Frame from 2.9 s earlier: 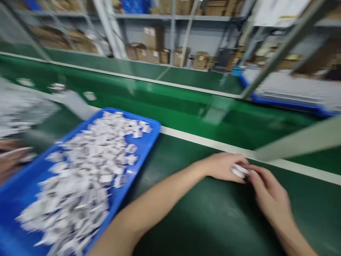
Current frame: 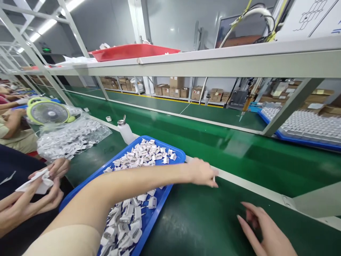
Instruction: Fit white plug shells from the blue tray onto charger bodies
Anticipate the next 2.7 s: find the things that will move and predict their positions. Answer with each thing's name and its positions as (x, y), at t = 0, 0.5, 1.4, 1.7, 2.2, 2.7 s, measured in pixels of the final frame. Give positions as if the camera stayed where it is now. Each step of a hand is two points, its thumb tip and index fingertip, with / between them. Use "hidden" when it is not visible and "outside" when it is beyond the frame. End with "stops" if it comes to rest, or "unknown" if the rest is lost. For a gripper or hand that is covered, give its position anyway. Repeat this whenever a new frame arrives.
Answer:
white charger body: (215, 173) (216, 195) (217, 197) (245, 209) stops
left hand: (216, 183)/(211, 173) (167, 164)/(169, 162) (222, 209)/(221, 196) (261, 227)/(242, 204) (256, 224)/(240, 205) (257, 224)/(240, 204)

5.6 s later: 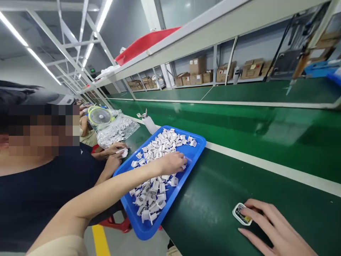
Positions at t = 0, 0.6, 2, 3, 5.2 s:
white charger body: hidden (264, 235) outside outside hidden
left hand: (182, 169)/(182, 164) (279, 228)/(261, 214) outside outside (172, 124)/(169, 123)

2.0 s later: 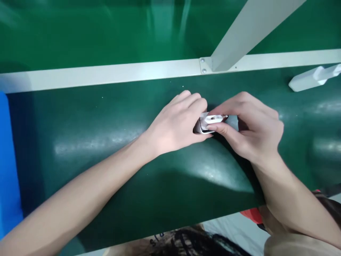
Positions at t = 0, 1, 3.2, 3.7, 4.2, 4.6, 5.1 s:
white charger body: (204, 126) (221, 139) hidden hidden hidden hidden hidden
white plug shell: (214, 119) (232, 132) hidden hidden hidden hidden hidden
white charger body: hidden hidden hidden (79, 83) (137, 143) stops
white plug shell: hidden hidden hidden hidden hidden outside (107, 150)
left hand: (208, 130)/(200, 120) (204, 125)/(199, 122) outside outside outside outside (126, 177)/(113, 134)

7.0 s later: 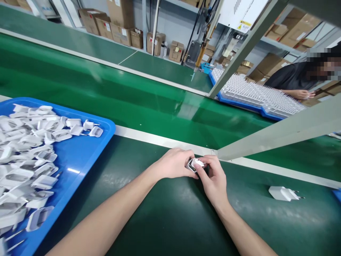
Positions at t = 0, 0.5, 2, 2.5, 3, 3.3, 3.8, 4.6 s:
white charger body: (192, 166) (191, 165) hidden hidden hidden hidden (304, 213) (304, 213)
white plug shell: (198, 164) (196, 165) hidden hidden hidden hidden hidden (331, 224)
white charger body: outside outside outside outside (157, 193) (159, 197) (155, 193) (152, 193)
left hand: (197, 177)/(191, 165) (196, 173)/(190, 164) (161, 128)/(156, 129) (78, 87)/(76, 80) (145, 182)/(142, 173) (49, 139)/(53, 139) (56, 133)/(57, 131) (152, 197)/(157, 179)

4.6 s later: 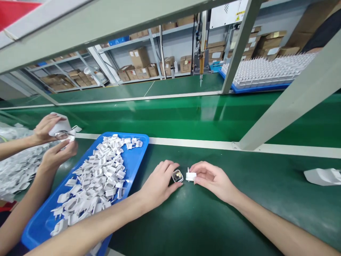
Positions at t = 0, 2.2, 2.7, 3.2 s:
white charger body: (177, 176) hidden hidden (321, 179)
white plug shell: (191, 176) hidden hidden outside
white charger body: (77, 129) (77, 129) (128, 136) (168, 141)
left hand: (179, 181)/(180, 168) (195, 159)/(193, 147) unknown

